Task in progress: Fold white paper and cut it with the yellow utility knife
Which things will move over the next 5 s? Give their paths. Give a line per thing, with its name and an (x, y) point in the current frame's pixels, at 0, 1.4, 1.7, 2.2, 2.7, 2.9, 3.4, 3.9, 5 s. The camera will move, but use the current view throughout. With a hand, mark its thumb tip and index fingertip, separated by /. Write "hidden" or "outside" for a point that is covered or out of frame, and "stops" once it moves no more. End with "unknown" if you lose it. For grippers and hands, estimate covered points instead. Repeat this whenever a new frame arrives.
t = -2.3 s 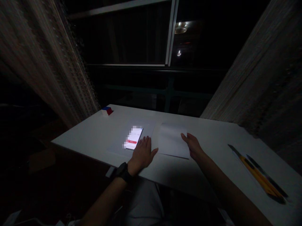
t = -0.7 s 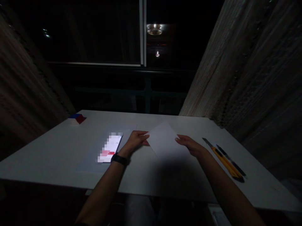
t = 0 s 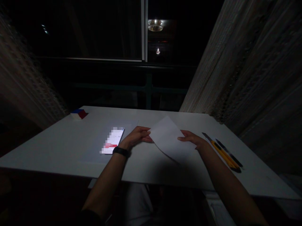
white paper sheet: (170, 139) (171, 137) (172, 139) (172, 140) (159, 136) (153, 136) (155, 135) (158, 139) (163, 142)
left hand: (152, 134)/(155, 132) (149, 134)/(154, 132) (153, 134)/(152, 134) (150, 133)/(152, 129) (148, 124)/(147, 127) (150, 128)/(146, 127) (152, 127)/(151, 123) (154, 129)/(155, 124) (160, 132)/(160, 128)
right hand: (179, 140)/(173, 135) (180, 140)/(174, 133) (180, 141)/(173, 133) (182, 139)/(176, 134) (168, 137)/(164, 133) (163, 141)/(160, 136) (158, 127)/(161, 120) (157, 128)/(160, 124) (163, 126)/(168, 118)

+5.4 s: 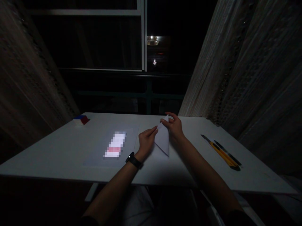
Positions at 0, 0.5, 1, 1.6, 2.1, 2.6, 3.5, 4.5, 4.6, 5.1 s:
left hand: (158, 131)/(158, 127) (156, 130)/(156, 125) (155, 129)/(155, 124) (157, 129)/(157, 124) (160, 124)/(157, 118) (160, 122)/(160, 115) (158, 124)/(156, 118) (157, 126)/(156, 120) stops
right hand: (161, 120)/(165, 114) (159, 116)/(162, 111) (158, 114)/(160, 117) (160, 112)/(162, 115) (157, 114)/(161, 116) (157, 111)/(161, 113) (155, 112)/(159, 115) stops

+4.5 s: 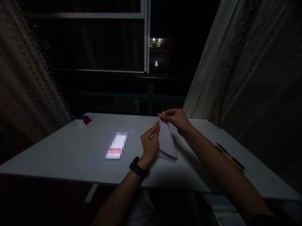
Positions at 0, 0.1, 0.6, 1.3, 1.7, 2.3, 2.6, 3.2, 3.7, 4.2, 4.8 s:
right hand: (158, 116)/(161, 117) (158, 116)/(161, 117) (157, 116)/(161, 116) (157, 114)/(161, 116) (157, 114)/(161, 115) (157, 116)/(160, 118) (157, 114)/(160, 116) (159, 115)/(161, 117) (159, 119)/(161, 124) (161, 121)/(163, 126) (161, 126)/(164, 132)

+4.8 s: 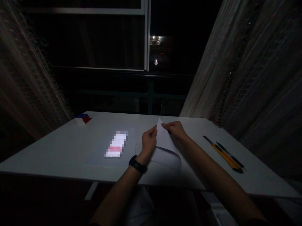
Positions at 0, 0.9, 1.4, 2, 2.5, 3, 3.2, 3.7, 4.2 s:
white paper sheet: (166, 145) (169, 148) (169, 149) (169, 155) (168, 156) (172, 158) (171, 157) (166, 146) (164, 145)
left hand: (157, 130)/(158, 125) (160, 133)/(161, 138) (160, 132)/(160, 138) (157, 130)/(159, 131) (156, 130)/(157, 131) (160, 134)/(160, 135) (162, 137)/(161, 136) (161, 132)/(160, 129) (157, 132)/(158, 127)
right hand: (161, 125)/(164, 130) (164, 131)/(167, 137) (164, 132)/(167, 138) (162, 139)/(164, 144) (161, 141)/(165, 146) (163, 143)/(168, 147) (163, 143)/(167, 147) (167, 129)/(167, 134) (165, 130)/(164, 134)

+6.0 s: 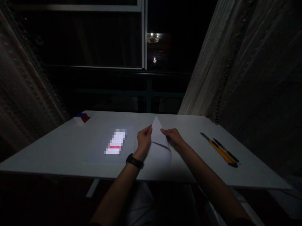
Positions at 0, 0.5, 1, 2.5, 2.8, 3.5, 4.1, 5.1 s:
left hand: (153, 129)/(153, 125) (153, 129)/(152, 125) (150, 130)/(151, 125) (150, 128)/(150, 124) (150, 128)/(149, 125) (148, 128)/(147, 124) stops

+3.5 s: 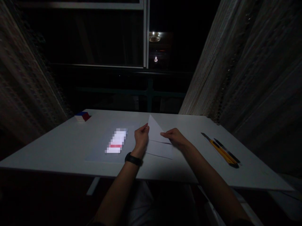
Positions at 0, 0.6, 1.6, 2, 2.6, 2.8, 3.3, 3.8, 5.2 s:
white paper sheet: (157, 140) (155, 140) (156, 141) (155, 141) (161, 147) (162, 149) (163, 152) stops
left hand: (149, 127)/(148, 124) (146, 127)/(145, 123) (148, 128)/(146, 124) (147, 128)/(146, 124) (160, 133)/(160, 130) (160, 135)/(161, 132) (161, 138)/(161, 134) stops

